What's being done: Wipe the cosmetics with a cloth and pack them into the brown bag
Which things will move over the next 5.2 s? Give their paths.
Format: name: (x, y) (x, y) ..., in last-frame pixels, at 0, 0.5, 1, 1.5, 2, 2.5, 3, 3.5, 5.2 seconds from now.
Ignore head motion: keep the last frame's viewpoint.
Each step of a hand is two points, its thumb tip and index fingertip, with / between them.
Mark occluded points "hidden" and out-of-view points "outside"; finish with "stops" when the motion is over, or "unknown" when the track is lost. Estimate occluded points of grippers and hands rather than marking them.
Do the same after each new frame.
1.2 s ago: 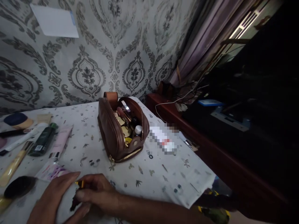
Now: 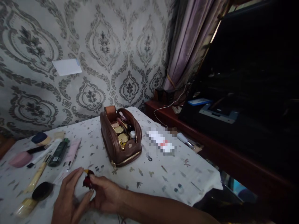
red jar with gold lid: (88, 180) (87, 168) (94, 171) (94, 172) (95, 172) (97, 170) (96, 170) (93, 173) (96, 178)
white cloth: (82, 190) (85, 181) (91, 180) (90, 180) (89, 180) (89, 179) (87, 176) (85, 184) (89, 186)
left hand: (87, 189)/(82, 170) (86, 170)/(84, 162) (86, 171)/(90, 167) (86, 172)/(90, 167) (85, 174)/(90, 166) (97, 176)/(92, 163) (91, 169)/(91, 166) (78, 176)/(87, 171) (92, 173)/(93, 179)
right hand: (90, 178)/(83, 181) (87, 167)/(82, 173) (97, 171)/(90, 174) (97, 169)/(90, 175) (98, 171)/(90, 173) (100, 166)/(91, 169) (101, 168)/(91, 172) (99, 170)/(89, 175) (94, 184)/(90, 181)

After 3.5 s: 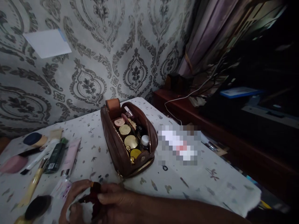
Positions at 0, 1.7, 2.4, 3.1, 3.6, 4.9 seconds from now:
red jar with gold lid: (94, 195) (97, 209) outside (92, 198) (88, 210) (85, 213)
white cloth: (84, 208) outside outside (84, 208) (73, 223) outside
left hand: (75, 200)/(87, 187) (91, 208)/(93, 208) (81, 191)/(94, 183) (97, 199)/(89, 183) (74, 200)/(86, 188) (64, 203)/(85, 192)
right hand: (100, 201)/(88, 198) outside/(90, 207) outside/(83, 207) (98, 194)/(92, 192) (95, 201)/(91, 194) (92, 211)/(88, 201)

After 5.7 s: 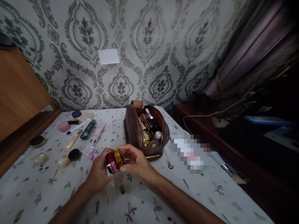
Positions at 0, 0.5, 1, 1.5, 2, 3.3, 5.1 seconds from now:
red jar with gold lid: (114, 161) (151, 132) (154, 129) (153, 137) stops
white cloth: (108, 167) (142, 171) (145, 166) (147, 165) (146, 169) (145, 170) hidden
left hand: (123, 167)/(116, 157) (144, 165)/(148, 148) (143, 163)/(153, 147) (142, 165)/(154, 145) (142, 166)/(151, 148) (143, 166)/(151, 147) unknown
right hand: (119, 171)/(118, 150) (153, 143)/(156, 125) (155, 135)/(152, 124) (156, 142)/(155, 136) (155, 142)/(154, 137) (159, 141)/(155, 136) (158, 137)/(156, 139)

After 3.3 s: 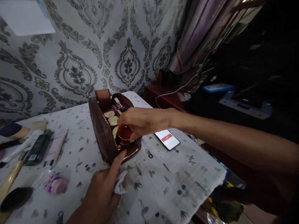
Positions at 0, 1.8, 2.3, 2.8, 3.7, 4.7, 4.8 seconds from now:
white cloth: (121, 182) hidden hidden (105, 132) (73, 147) (96, 141) (95, 141)
right hand: (131, 140)/(125, 135) (130, 136)/(128, 138) (128, 139)/(128, 139) (123, 135)/(127, 136) (115, 138)/(112, 142) (123, 148)/(117, 141) (123, 148)/(116, 140)

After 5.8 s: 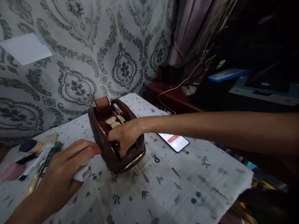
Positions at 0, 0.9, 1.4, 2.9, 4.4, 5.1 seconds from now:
white cloth: (83, 172) (79, 175) (80, 172) (63, 223) (13, 162) (73, 213)
beige jar with navy lid: (30, 147) (30, 147) (30, 147) (30, 147) (19, 145) (79, 190)
left hand: (84, 163)/(101, 153) (81, 164)/(95, 155) (83, 164)/(95, 153) (68, 190)/(74, 180) (18, 141)/(16, 140) (74, 203)/(78, 180)
right hand: (122, 157)/(116, 151) (117, 142)/(121, 145) (119, 140)/(122, 145) (101, 222)/outside (75, 216)/(71, 215) (81, 182)/(75, 192)

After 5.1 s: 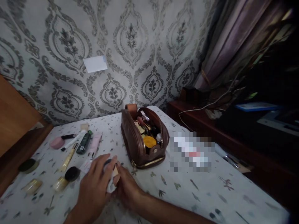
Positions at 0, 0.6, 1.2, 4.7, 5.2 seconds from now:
white cloth: (112, 179) (79, 217) (99, 200) hidden hidden
beige jar with navy lid: (111, 168) (103, 198) (110, 179) (146, 124) (147, 124)
left hand: (112, 173)/(117, 157) (98, 165)/(107, 168) (100, 170)/(106, 164) unknown
right hand: (117, 160)/(107, 169) (106, 190)/(99, 185) (104, 186)/(104, 173) (146, 128)/(142, 117) (147, 128)/(143, 117)

